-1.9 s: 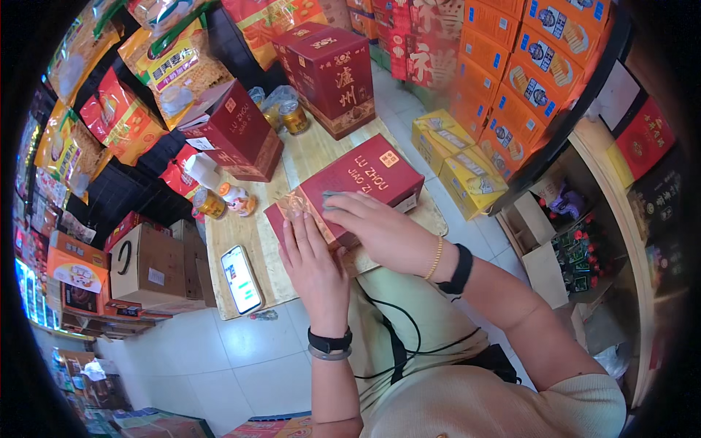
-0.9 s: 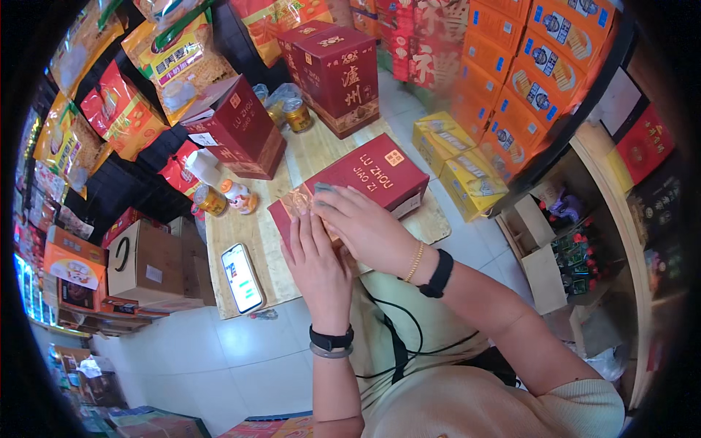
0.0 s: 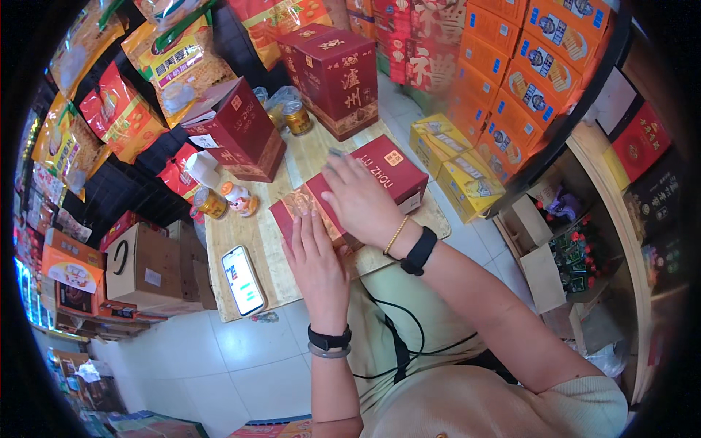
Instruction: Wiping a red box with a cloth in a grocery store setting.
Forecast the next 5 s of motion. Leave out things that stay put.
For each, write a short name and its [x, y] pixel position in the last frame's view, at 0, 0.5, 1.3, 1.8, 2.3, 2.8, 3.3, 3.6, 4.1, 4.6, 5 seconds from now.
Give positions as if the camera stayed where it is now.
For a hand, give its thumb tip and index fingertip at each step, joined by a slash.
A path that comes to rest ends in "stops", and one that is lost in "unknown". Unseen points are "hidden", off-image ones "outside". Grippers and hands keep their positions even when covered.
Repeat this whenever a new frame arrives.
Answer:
small grey-green cloth: [336, 157] [343, 200] [325, 163] [352, 198] [365, 145] [329, 197] [389, 147] [334, 150] [336, 200] [374, 142] [313, 173]
right hand: [327, 193]/[328, 167] [359, 232]/[342, 217] [321, 201]/[316, 178] [365, 230]/[349, 213] [362, 175]/[358, 154] [342, 234]/[321, 214] [399, 181]/[383, 159] [331, 187]/[327, 165] [360, 234]/[333, 214] [378, 171]/[367, 152] [322, 207]/[306, 186]

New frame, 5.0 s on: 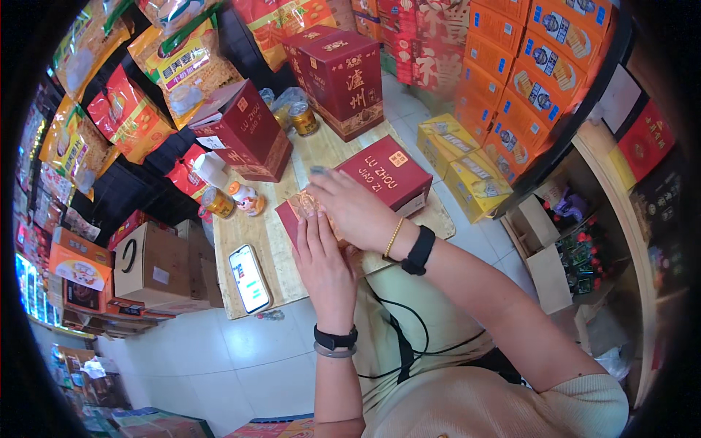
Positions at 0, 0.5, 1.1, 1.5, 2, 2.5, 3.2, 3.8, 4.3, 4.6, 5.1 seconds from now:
small grey-green cloth: [319, 173] [380, 185] [343, 147] [336, 197] [391, 135] [322, 176] [396, 151] [329, 178] [381, 176] [352, 198] [392, 182]
right hand: [328, 207]/[311, 186] [394, 218]/[375, 198] [333, 184]/[337, 160] [348, 229]/[329, 211] [395, 157]/[387, 139] [329, 211]/[314, 188] [405, 184]/[387, 165] [344, 209]/[326, 189] [392, 210]/[375, 193] [369, 231]/[350, 208] [413, 214]/[390, 195]

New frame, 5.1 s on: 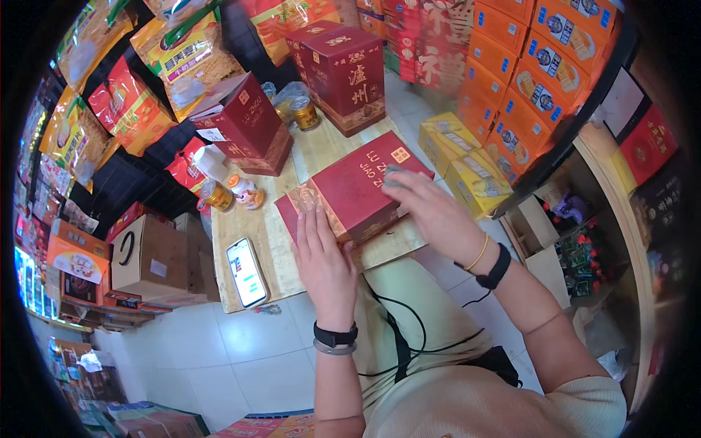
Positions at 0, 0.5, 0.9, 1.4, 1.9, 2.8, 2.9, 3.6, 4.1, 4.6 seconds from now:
small grey-green cloth: [392, 177] [376, 147] [328, 191] [407, 174] [340, 150] [394, 141] [383, 137] [346, 189] [379, 138] [315, 179]
left hand: [344, 245]/[320, 208] [345, 243]/[320, 207] [346, 241]/[319, 206] [343, 243]/[320, 208] [343, 244]/[319, 208] [329, 239]/[319, 204] [324, 243]/[319, 205] [335, 249]/[322, 209] stops
right hand: [414, 211]/[391, 190] [384, 184]/[368, 158] [346, 229]/[323, 204] [430, 203]/[406, 186] [344, 183]/[332, 163] [399, 169]/[389, 149] [383, 164]/[377, 144] [360, 219]/[343, 204] [364, 176]/[365, 149] [315, 210]/[308, 185]

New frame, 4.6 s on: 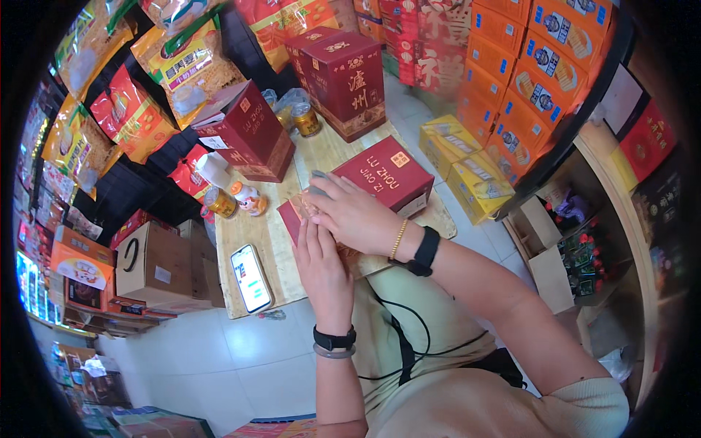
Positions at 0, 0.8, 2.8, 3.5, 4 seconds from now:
small grey-green cloth: [318, 184] [372, 150] [317, 225] [368, 173] [319, 197]
right hand: [318, 215]/[311, 191] [362, 183]/[362, 156] [321, 224]/[297, 212] [373, 183]/[366, 156] [333, 218]/[309, 198]

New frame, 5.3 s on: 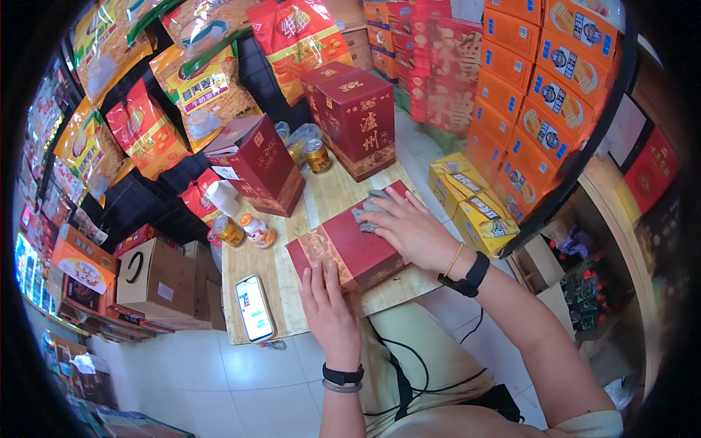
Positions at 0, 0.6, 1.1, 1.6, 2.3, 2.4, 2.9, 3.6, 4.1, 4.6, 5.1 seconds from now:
small grey-green cloth: [372, 210] [322, 226] [344, 236] [380, 194] [305, 239] [309, 240] [393, 202] [329, 237] [384, 220] [366, 194] [326, 239]
right hand: [379, 232]/[363, 217] [327, 248]/[314, 228] [356, 260]/[336, 245] [381, 218]/[371, 199] [319, 264]/[297, 253] [322, 266]/[300, 256] [404, 225]/[383, 210] [342, 264]/[323, 243] [402, 244]/[377, 229] [369, 217]/[356, 197] [337, 266]/[314, 248]

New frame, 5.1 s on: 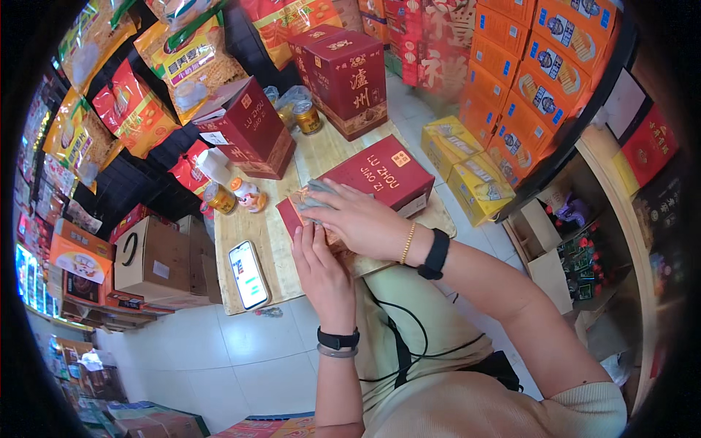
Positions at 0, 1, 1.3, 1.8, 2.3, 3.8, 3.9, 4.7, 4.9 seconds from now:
small grey-green cloth: [317, 198] [349, 157] [316, 184] [368, 194] [372, 149] [345, 160] [338, 164] [384, 172] [381, 147]
right hand: [329, 226]/[304, 208] [355, 179]/[339, 160] [323, 211]/[304, 191] [378, 219]/[357, 204] [378, 171]/[362, 154] [352, 183]/[336, 165] [345, 188]/[328, 170] [398, 195]/[377, 177] [389, 170]/[373, 150]

